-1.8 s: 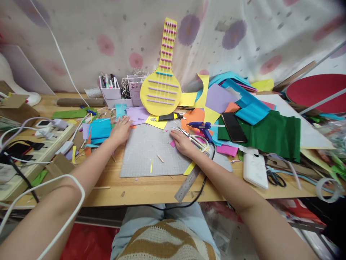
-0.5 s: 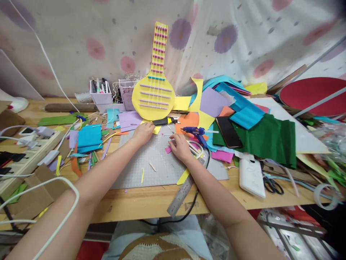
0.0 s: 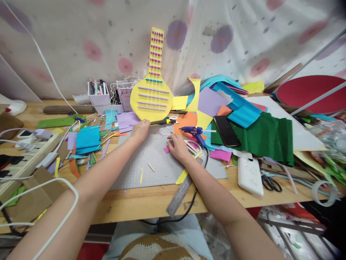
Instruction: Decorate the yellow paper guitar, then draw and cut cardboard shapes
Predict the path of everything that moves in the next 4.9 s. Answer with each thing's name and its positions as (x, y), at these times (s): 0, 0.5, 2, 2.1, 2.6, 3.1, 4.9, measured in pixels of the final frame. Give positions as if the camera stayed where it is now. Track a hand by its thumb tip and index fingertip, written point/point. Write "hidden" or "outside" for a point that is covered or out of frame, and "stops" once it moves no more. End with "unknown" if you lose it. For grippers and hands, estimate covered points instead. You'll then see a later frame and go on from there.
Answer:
left hand: (147, 126)/(148, 127) (150, 128)/(150, 125) (168, 126)/(167, 117) (176, 120)/(175, 114) (266, 155)/(276, 135) (278, 152)/(286, 129) (259, 150)/(266, 126)
right hand: (168, 142)/(167, 140) (171, 140)/(169, 139) (176, 143)/(173, 145) (190, 142)/(184, 140) (303, 156)/(304, 154) (295, 138)/(301, 134) unknown

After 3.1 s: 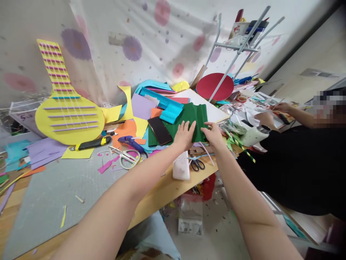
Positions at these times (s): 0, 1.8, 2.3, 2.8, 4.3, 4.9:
brown cardboard sheet with curved cutout: hidden hidden hidden outside (49, 224) (49, 225)
left hand: (194, 142)/(194, 122) (184, 143)/(185, 122) (189, 130)/(188, 124) unknown

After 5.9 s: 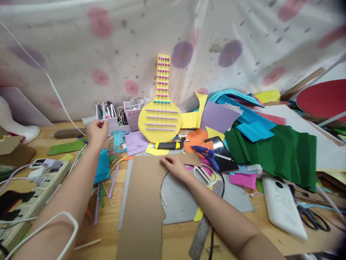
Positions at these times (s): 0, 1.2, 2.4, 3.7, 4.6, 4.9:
lavender box of pens: (108, 121) (133, 158) (149, 163) stops
black patterned pencil: hidden hidden hidden hidden (125, 131) (146, 139)
black pen: hidden hidden (145, 153) (169, 143) (155, 151) hidden
left hand: (107, 123)/(106, 124) (148, 169)/(149, 165) (125, 157)/(122, 155) (134, 154)/(134, 148) (113, 134)/(110, 135) (130, 148)/(124, 148)
right hand: (162, 160)/(159, 163) (158, 158)/(156, 157) (150, 155)/(150, 157) (164, 144)/(166, 147) (153, 157)/(160, 157) (144, 155)/(147, 148)

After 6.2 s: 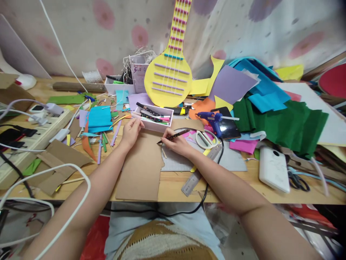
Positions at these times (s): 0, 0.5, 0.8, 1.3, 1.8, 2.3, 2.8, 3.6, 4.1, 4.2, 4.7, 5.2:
black patterned pencil: (173, 136) (174, 136) (176, 135) (172, 137) (173, 137) (175, 135) (172, 137) (171, 136) (189, 118) (185, 114) (179, 133) (176, 122)
left hand: (142, 118)/(142, 127) (144, 120)/(146, 128) (144, 121)/(146, 128) (143, 121)/(147, 129) (143, 121)/(146, 129) (143, 121)/(146, 129) (141, 120)/(145, 128) (141, 120)/(144, 128) (142, 107)/(147, 112) (150, 105)/(151, 106) (166, 124)/(165, 124) (168, 130)/(166, 119)
right hand: (162, 139)/(165, 141) (163, 140)/(166, 142) (163, 138)/(167, 140) (161, 141)/(161, 141) (163, 141)/(163, 142) (165, 139)/(166, 140) (161, 140)/(164, 141) (160, 142)/(165, 144) (178, 117)/(175, 124) (176, 110)/(179, 124) (165, 131)/(179, 137) (173, 123)/(166, 124)

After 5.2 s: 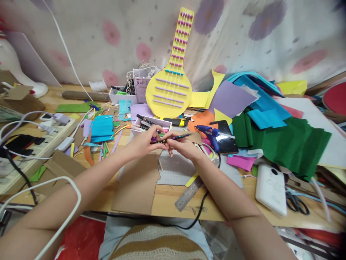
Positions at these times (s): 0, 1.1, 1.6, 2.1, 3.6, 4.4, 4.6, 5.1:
black patterned pencil: (173, 139) (183, 129) (184, 126) (182, 131) (169, 142) (181, 141) (179, 140) (174, 142)
black patterned pencil: hidden (151, 123) (157, 118) (174, 135) (169, 140) (162, 138) (163, 141) (160, 141)
left hand: (165, 145)/(164, 134) (145, 132)/(140, 130) (152, 121)/(146, 124) (174, 136)/(174, 146) (139, 141)/(139, 135) (150, 144)/(153, 124) (155, 144)/(155, 121) (156, 145)/(158, 123)
right hand: (169, 141)/(164, 140) (180, 124)/(178, 133) (179, 123)/(176, 128) (174, 128)/(173, 137) (160, 140)/(160, 147) (173, 139)/(171, 139) (173, 139)/(170, 138) (171, 142)/(169, 142)

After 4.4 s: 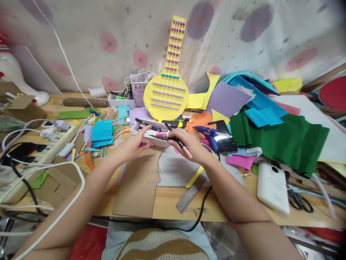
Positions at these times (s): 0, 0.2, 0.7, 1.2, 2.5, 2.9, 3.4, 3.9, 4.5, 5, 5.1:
lavender box of pens: (151, 134) (151, 134) (151, 134) (151, 134) (151, 134) (152, 134) (134, 121) (112, 94) (116, 94) (114, 95) (114, 95)
black patterned pencil: (178, 142) (177, 142) (173, 144) (172, 144) (174, 129) (177, 129) (184, 138) (183, 140) (183, 141) (192, 135) (191, 135)
black patterned pencil: (160, 140) (161, 143) (159, 144) (160, 143) (152, 126) hidden hidden hidden hidden hidden hidden
left hand: (149, 146)/(152, 127) (154, 146)/(153, 124) (155, 148)/(156, 126) (160, 146)/(156, 122) (137, 128)/(132, 115) (143, 139)/(142, 132) (126, 127)/(122, 127) (111, 93)/(104, 96) (115, 95)/(105, 87) (165, 144)/(162, 130) (170, 146)/(164, 135)
right hand: (170, 141)/(169, 141) (171, 141)/(168, 140) (169, 144)/(167, 144) (167, 144)/(168, 145) (167, 129)/(167, 128) (171, 128)/(169, 129) (178, 134)/(175, 134) (178, 136)/(174, 135) (177, 136)/(174, 136) (187, 130)/(186, 130) (185, 131)/(184, 130)

